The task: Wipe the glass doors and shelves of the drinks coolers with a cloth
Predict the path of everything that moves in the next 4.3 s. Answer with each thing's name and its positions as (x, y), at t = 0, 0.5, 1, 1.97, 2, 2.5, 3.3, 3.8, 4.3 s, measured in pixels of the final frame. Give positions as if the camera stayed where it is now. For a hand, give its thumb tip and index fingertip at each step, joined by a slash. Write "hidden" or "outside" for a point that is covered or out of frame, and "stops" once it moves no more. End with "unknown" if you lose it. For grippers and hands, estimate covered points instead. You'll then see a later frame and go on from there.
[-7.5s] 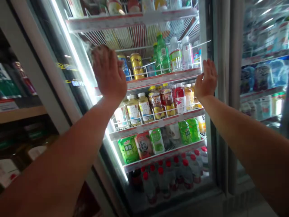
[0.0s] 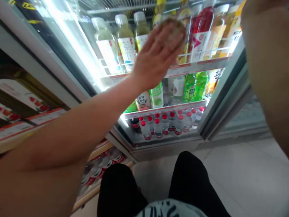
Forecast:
brown and beige patterned cloth: (172, 33) (140, 26) (146, 19) (136, 11) (136, 11) (130, 6) (160, 14) (148, 21) outside
left hand: (170, 60)/(183, 47) (151, 59)/(157, 42) (166, 64)/(179, 39) outside outside (116, 51)/(113, 13) (112, 49)/(101, 7) stops

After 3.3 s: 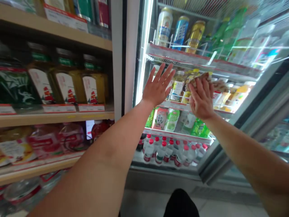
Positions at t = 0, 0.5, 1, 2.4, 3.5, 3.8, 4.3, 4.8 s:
brown and beige patterned cloth: (203, 83) (197, 84) (209, 58) (190, 76) (207, 78) (219, 68) (221, 81) (251, 72)
right hand: (191, 96)/(188, 83) (190, 90)/(184, 83) (195, 75)/(193, 63) (185, 82)/(179, 68) (201, 84)/(196, 73) (209, 81)/(205, 68) (215, 88)/(213, 76) (235, 84)/(236, 73)

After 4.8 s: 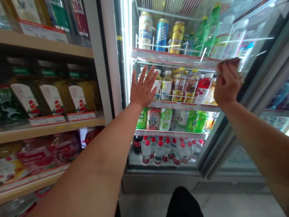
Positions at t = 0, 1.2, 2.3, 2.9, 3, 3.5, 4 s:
brown and beige patterned cloth: (229, 67) hidden (182, 65) (169, 50) (168, 51) (178, 57) (176, 84)

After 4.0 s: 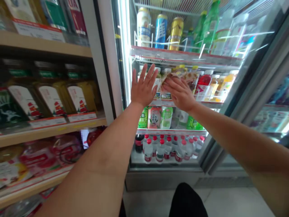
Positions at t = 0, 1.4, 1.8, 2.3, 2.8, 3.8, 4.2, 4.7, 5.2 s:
brown and beige patterned cloth: (176, 81) (217, 74) (232, 80) (241, 97) (198, 87) (172, 61) (166, 54) (153, 71) (169, 66)
left hand: (155, 86)/(158, 69) (155, 86)/(159, 69) (155, 85)/(159, 68) (155, 86)/(159, 68) (155, 86)/(159, 69) (151, 92)/(148, 77) (149, 96)/(146, 82) stops
right hand: (171, 87)/(162, 81) (205, 87)/(204, 75) (220, 87)/(223, 75) (231, 96)/(240, 88) (192, 94)/(188, 83) (166, 77)/(156, 65) (160, 73)/(149, 60) (152, 79)/(140, 72) (163, 84)/(152, 75)

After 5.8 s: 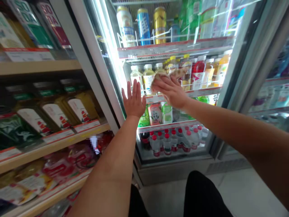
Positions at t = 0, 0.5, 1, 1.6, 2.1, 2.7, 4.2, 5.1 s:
brown and beige patterned cloth: (164, 80) (164, 74) (160, 64) (172, 85) (150, 72) (174, 63) (211, 68) (234, 73)
right hand: (163, 87)/(152, 82) (161, 85)/(150, 80) (159, 81)/(147, 76) (169, 92)/(159, 87) (151, 82)/(138, 76) (168, 81)/(160, 72) (204, 83)/(198, 74) (223, 85)/(225, 72)

